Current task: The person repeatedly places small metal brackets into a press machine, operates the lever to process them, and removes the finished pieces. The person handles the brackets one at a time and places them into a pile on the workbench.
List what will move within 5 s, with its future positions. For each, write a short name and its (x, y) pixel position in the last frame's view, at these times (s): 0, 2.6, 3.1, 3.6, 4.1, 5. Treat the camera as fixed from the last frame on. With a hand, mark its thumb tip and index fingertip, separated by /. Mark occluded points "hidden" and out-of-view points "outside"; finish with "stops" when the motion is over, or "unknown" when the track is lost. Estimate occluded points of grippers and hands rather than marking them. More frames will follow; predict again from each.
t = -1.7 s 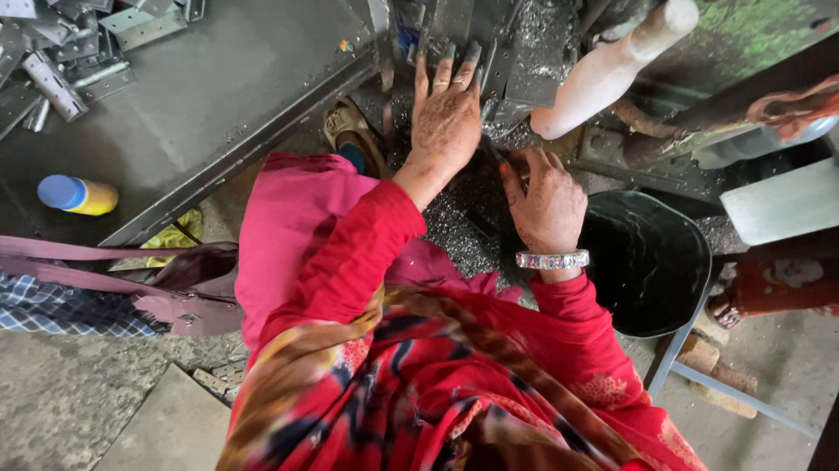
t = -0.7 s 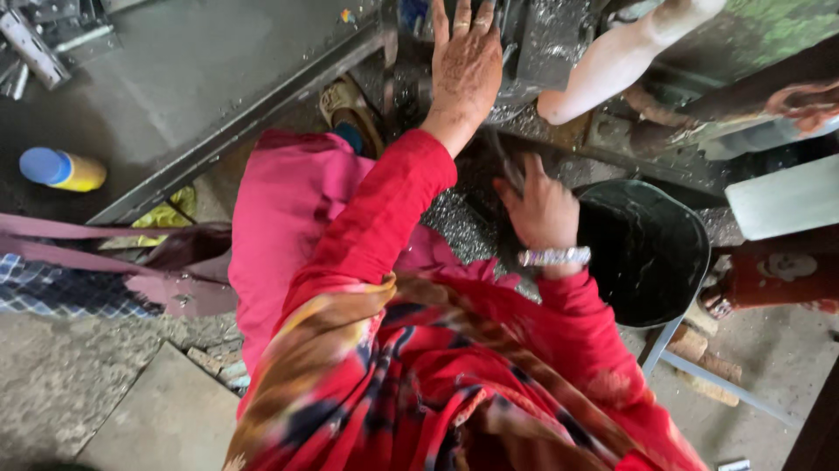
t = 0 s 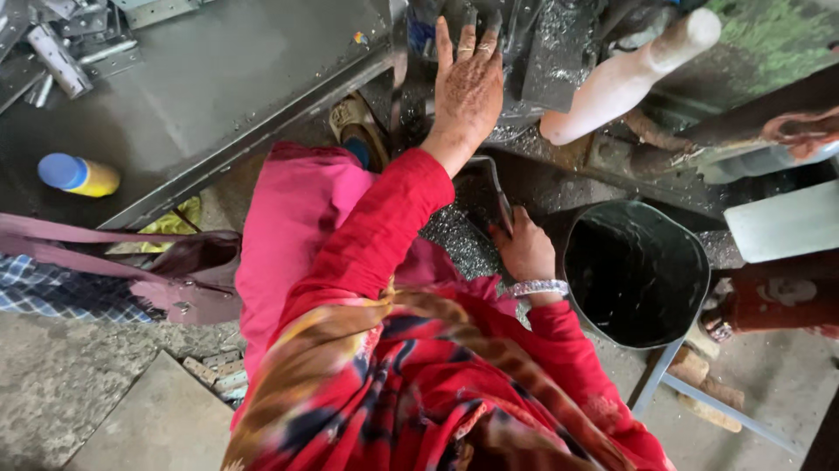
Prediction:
bent metal press lever: (502, 203) (482, 167) (483, 168) (500, 166) (519, 177) (499, 195)
steel hinge bracket: hidden (237, 102) (256, 94) (250, 76) (499, 64) hidden
right hand: (492, 224)/(519, 210) (510, 173)/(515, 167) (507, 176)/(519, 168) (515, 175)/(529, 168) (514, 186)/(535, 169) (497, 216)/(520, 208)

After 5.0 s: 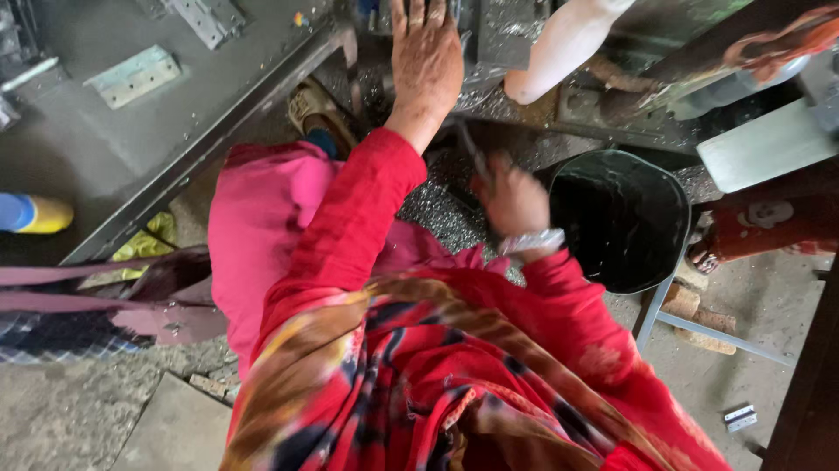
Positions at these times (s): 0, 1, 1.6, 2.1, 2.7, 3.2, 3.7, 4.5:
bent metal press lever: (476, 156) (478, 170) (481, 146) (481, 149) (488, 144) (468, 151) (469, 132) (475, 147)
steel hinge bracket: hidden hidden (484, 94) (487, 64) (489, 71) (472, 66) (433, 9) outside
left hand: (457, 29)/(447, 5) outside (457, 98)/(453, 81) (460, 89)/(448, 61) (453, 77)/(446, 50) (438, 83)/(435, 58) (463, 61)/(443, 8) (452, 37)/(438, 5)
right hand: (477, 178)/(499, 167) (476, 191)/(495, 175) (495, 158)/(519, 134) (486, 167)/(504, 154) (491, 162)/(504, 145) (483, 168)/(498, 152) (459, 165)/(488, 140) (468, 173)/(491, 151)

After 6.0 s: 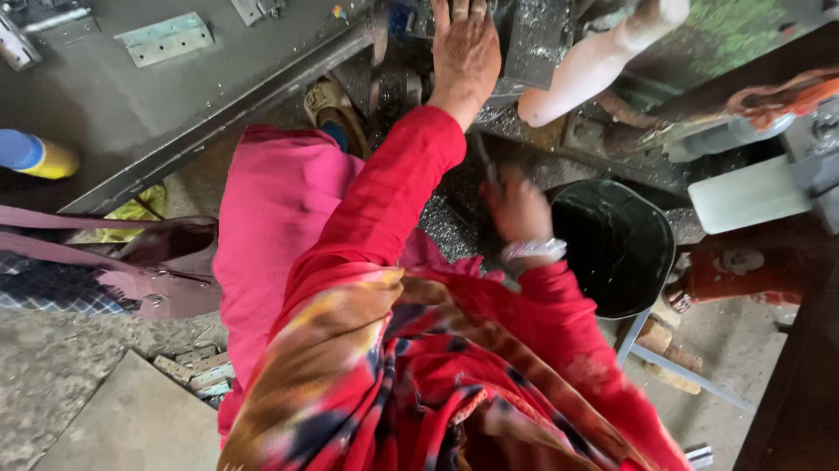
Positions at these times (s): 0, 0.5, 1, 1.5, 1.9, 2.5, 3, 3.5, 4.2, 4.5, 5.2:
bent metal press lever: (485, 161) (481, 162) (481, 144) (497, 142) (508, 140) (492, 160) (489, 177) (487, 184) (492, 173) (485, 181) (498, 159)
steel hinge bracket: (165, 39) (165, 39) (193, 59) (448, 19) (484, 39) hidden hidden hidden hidden hidden hidden
left hand: (487, 29)/(481, 5) (247, 46)/(243, 39) (167, 76)/(149, 62) (425, 41)/(427, 19) (480, 104)/(490, 73) (480, 59)/(478, 34) (488, 42)/(483, 21) (485, 34)/(482, 6) (484, 30)/(485, 23) (489, 9)/(493, 2) (514, 57)/(515, 32)
right hand: (478, 188)/(502, 176) (496, 163)/(515, 143) (501, 132)/(516, 129) (514, 137)/(528, 131) (507, 144)/(521, 136) (491, 187)/(514, 172) (486, 196)/(510, 188) (481, 198)/(503, 187) (482, 197)/(510, 184) (476, 202)/(498, 193) (501, 156)/(513, 146)

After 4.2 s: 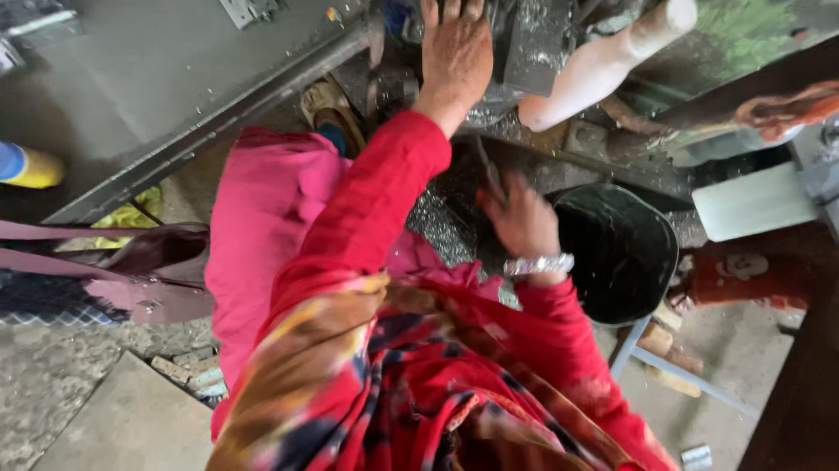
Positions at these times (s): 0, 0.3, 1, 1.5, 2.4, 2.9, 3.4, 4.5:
bent metal press lever: (489, 170) (482, 179) (496, 158) (492, 152) (479, 184) (485, 171) (489, 156) (485, 131)
steel hinge bracket: hidden hidden hidden (469, 25) (454, 18) hidden hidden hidden
left hand: (482, 22)/(483, 14) outside (512, 51)/(514, 25) (487, 72)/(475, 39) (472, 66)/(471, 37) (478, 41)/(472, 19) (476, 27)/(477, 16) (244, 4)/(247, 7)
right hand: (478, 195)/(507, 181) (473, 200)/(495, 191) (499, 155)/(511, 144) (502, 158)/(516, 148) (472, 205)/(498, 193) (481, 192)/(507, 179) (480, 189)/(507, 172) (508, 118)/(529, 96)

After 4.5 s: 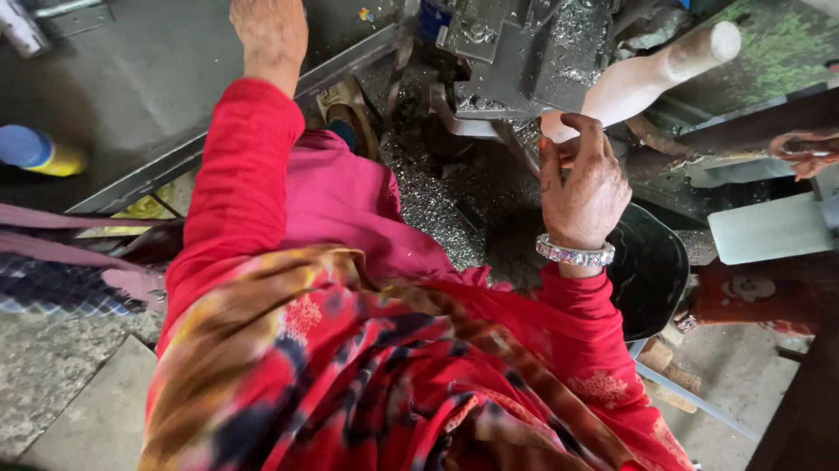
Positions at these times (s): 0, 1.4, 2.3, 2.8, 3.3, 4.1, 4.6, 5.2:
bent metal press lever: (519, 149) (516, 186) (509, 192) (512, 195) (514, 183) (536, 157) (503, 192) (512, 195)
steel hinge bracket: hidden hidden hidden hidden hidden (496, 29) (512, 17) (518, 23)
left hand: outside (525, 71)/(516, 41) (519, 70)/(515, 48) (517, 55)/(519, 38) unknown
right hand: (544, 139)/(567, 119) (502, 213)/(527, 203) (496, 213)/(524, 202) (500, 211)/(527, 201) (513, 200)/(547, 172) (534, 170)/(554, 152) (505, 204)/(532, 196) (494, 213)/(520, 206)

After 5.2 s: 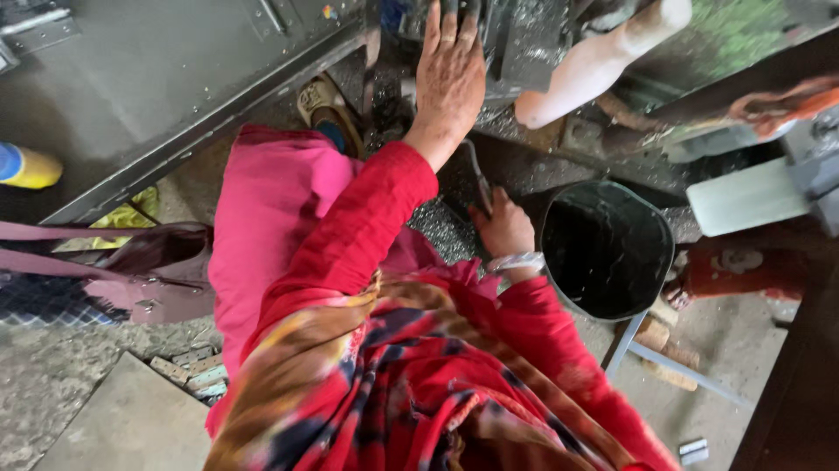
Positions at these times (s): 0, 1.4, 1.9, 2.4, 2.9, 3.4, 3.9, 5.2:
bent metal press lever: (481, 183) (470, 180) (468, 146) (468, 146) (470, 134) (481, 142) (480, 176) (480, 179)
steel hinge bracket: hidden hidden hidden hidden (290, 10) (459, 50) (461, 32) hidden
right hand: (465, 202)/(491, 193) (460, 209)/(484, 190) (486, 131)/(501, 104) (489, 127)/(504, 111) (490, 125)/(513, 114) (492, 143)/(518, 128) (465, 200)/(497, 173) (464, 203)/(487, 192)

